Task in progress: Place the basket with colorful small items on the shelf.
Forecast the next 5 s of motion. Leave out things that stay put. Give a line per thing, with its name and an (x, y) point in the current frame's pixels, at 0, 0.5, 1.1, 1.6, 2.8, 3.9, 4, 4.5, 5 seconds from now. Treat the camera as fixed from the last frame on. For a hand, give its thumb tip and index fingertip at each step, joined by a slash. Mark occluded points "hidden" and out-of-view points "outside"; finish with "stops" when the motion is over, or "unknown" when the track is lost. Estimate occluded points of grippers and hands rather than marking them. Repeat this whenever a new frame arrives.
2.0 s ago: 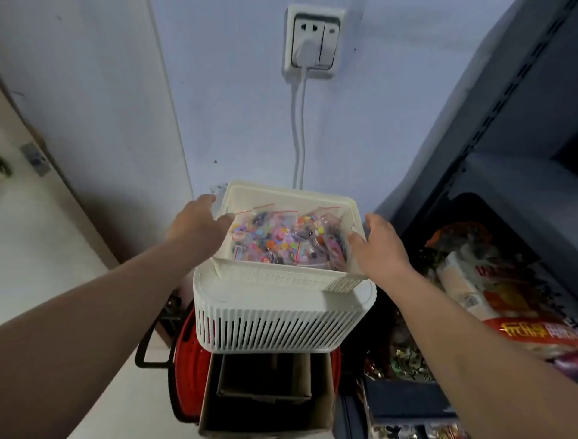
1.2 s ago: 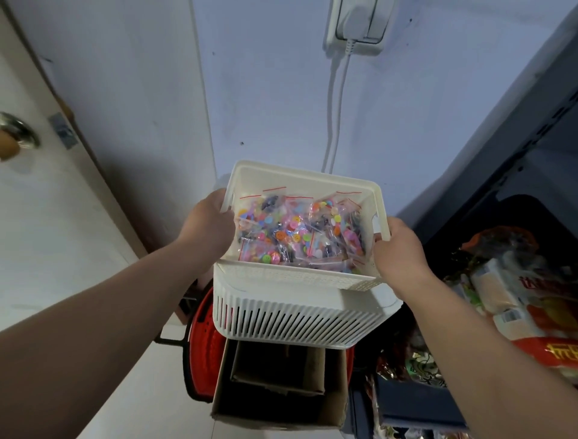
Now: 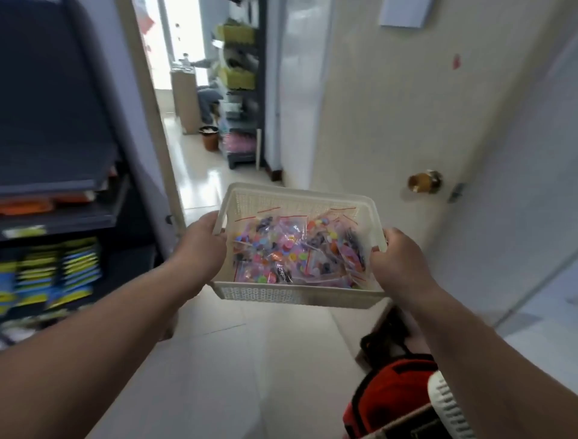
cream plastic basket: (299, 246) outside outside outside outside outside outside outside outside
left hand: (224, 228)/(240, 214) outside outside outside unknown
right hand: (370, 244)/(369, 239) (84, 206)/(82, 199) outside outside outside outside outside outside outside

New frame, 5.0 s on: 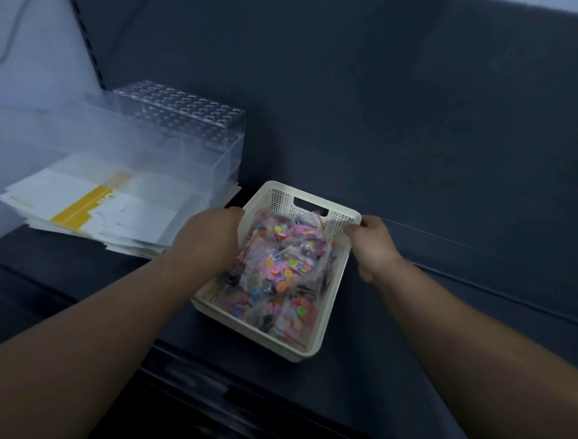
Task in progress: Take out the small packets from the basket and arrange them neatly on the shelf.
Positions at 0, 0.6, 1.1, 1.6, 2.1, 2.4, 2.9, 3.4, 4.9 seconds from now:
packet of orange, pink and blue buttons: hidden hidden hidden (460, 296) (461, 322) (418, 294) (420, 282) (424, 283) (446, 291)
packet of pink and yellow buttons: hidden hidden (329, 245) (435, 287) (428, 309) (407, 288) (410, 277) (409, 273) (460, 297)
left hand: (228, 234)/(235, 218) (274, 260)/(274, 244) (315, 226)/(317, 226) (459, 294)/(445, 265) (435, 314)/(433, 301) (412, 292)/(411, 280) (414, 279)/(414, 269) (413, 272)/(416, 265) (419, 289)/(425, 276)
right hand: (345, 230)/(339, 230) (365, 244)/(368, 229) (381, 248)/(379, 252) (456, 295)/(463, 286) (467, 321)/(468, 313) (446, 286)/(447, 259) (415, 313)/(418, 277) (426, 325)/(418, 277) (457, 321)/(447, 290)

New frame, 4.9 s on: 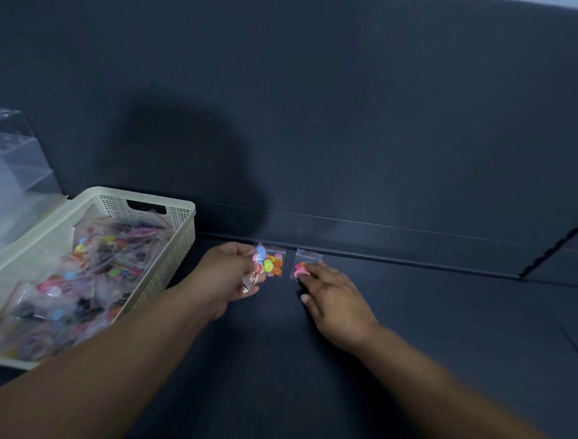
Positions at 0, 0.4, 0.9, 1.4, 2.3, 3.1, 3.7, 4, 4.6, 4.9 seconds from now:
packet of blue, white and red buttons: (258, 267) (260, 262) (305, 273) (344, 274) (330, 270) hidden hidden hidden hidden hidden
left hand: (255, 268)/(260, 254) (262, 265)/(264, 254) (299, 277)/(301, 260) (318, 300)/(319, 265) (312, 284)/(314, 243) (51, 287)/(57, 252) (36, 298)/(56, 274) (48, 282)/(65, 256) (113, 232)/(125, 220) (98, 252)/(101, 234)
right hand: (302, 291)/(297, 263) (299, 292)/(291, 268) (309, 272)/(318, 270) (350, 295)/(342, 268) (327, 275)/(323, 250) (99, 272)/(92, 246) (76, 293)/(67, 281) (111, 246)/(102, 246) (115, 223)/(102, 210) (125, 210)/(114, 206)

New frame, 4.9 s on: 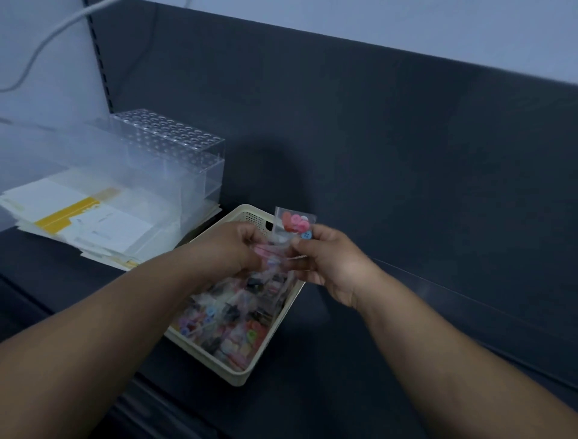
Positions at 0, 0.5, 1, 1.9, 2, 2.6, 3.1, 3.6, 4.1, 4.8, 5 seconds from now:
packet of pink, purple and blue buttons: (294, 226) (299, 235) (306, 244) (318, 261) (324, 263) (370, 283) (340, 281) (377, 315) (519, 412) (514, 396) (505, 383)
packet of red, pink and green buttons: hidden hidden hidden hidden hidden (313, 243) (338, 268) (369, 301) (530, 390) (506, 392) (509, 384)
left hand: (261, 270)/(269, 256) (248, 242)/(256, 234) (286, 254)/(296, 235) (291, 277)/(282, 285) (287, 283)/(281, 285) (302, 236)/(299, 241) (270, 240)/(255, 242) (369, 270)/(362, 266) (474, 378)/(486, 359) (455, 373)/(460, 358) (459, 369)/(464, 354)
right hand: (290, 240)/(286, 235) (294, 252)/(295, 243) (333, 260)/(336, 263) (321, 251)/(326, 243) (326, 253)/(331, 245) (374, 273)/(378, 271) (339, 267)/(343, 262) (368, 288)/(381, 288) (509, 388)/(526, 388) (526, 428)/(503, 407) (519, 415)/(490, 382)

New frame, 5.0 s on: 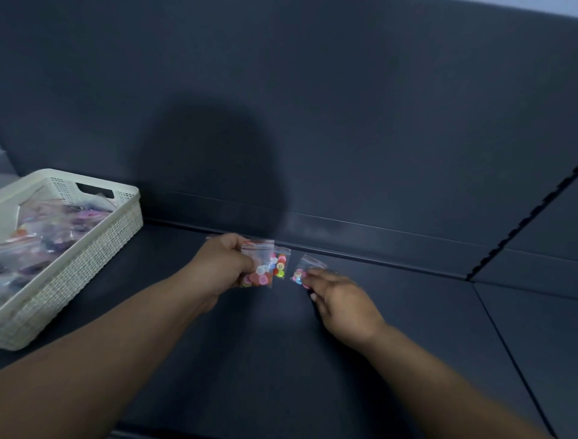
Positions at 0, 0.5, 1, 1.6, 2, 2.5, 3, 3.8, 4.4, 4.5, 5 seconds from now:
packet of pink, purple and blue buttons: (307, 271) (304, 269) (310, 274) (310, 262) (308, 263) (280, 268) stops
packet of red, pink and green buttons: (257, 264) (267, 260) (334, 257) (345, 272) (336, 272) stops
packet of purple, white and orange buttons: hidden hidden hidden hidden hidden hidden hidden hidden (4, 210) (19, 195) (40, 200)
left hand: (255, 269)/(259, 256) (260, 266)/(268, 251) (313, 260)/(313, 246) (317, 293)/(325, 267) (319, 296)/(326, 266) (278, 279)/(279, 241) (116, 241)/(115, 207) outside outside outside (12, 282)/(4, 277)
right hand: (315, 292)/(300, 274) (315, 285)/(298, 270) (335, 263)/(344, 252) (340, 300)/(337, 268) (335, 301)/(330, 268) (291, 278)/(287, 249) (162, 255)/(163, 218) outside (12, 217)/(4, 210) (23, 204)/(21, 197) (44, 210)/(42, 203)

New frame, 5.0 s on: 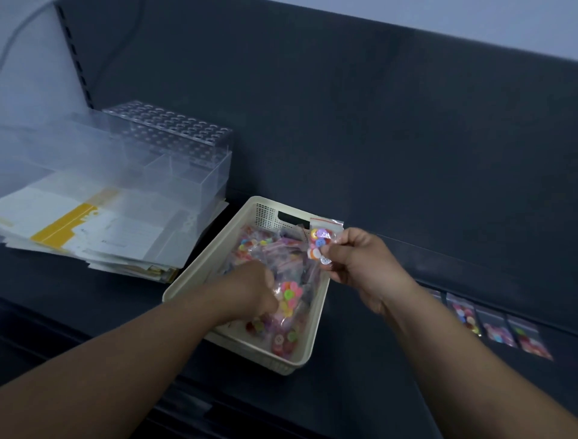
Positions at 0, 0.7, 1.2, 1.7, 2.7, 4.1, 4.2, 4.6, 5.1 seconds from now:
packet of purple, white and orange buttons: (322, 241) (332, 224) (488, 282) outside (572, 353) outside stops
packet of pink and green buttons: (287, 300) (314, 268) (469, 314) outside outside outside outside outside outside
packet of yellow and blue buttons: hidden hidden (450, 279) (557, 329) (561, 329) outside outside outside outside
left hand: (276, 309)/(273, 303) (305, 254)/(313, 248) (471, 288)/(464, 267) (564, 331)/(565, 315) (564, 332)/(566, 315) outside outside outside outside
right hand: (318, 248)/(332, 246) (329, 230)/(344, 232) (484, 289)/(484, 278) outside (575, 363)/(559, 354) outside outside outside outside

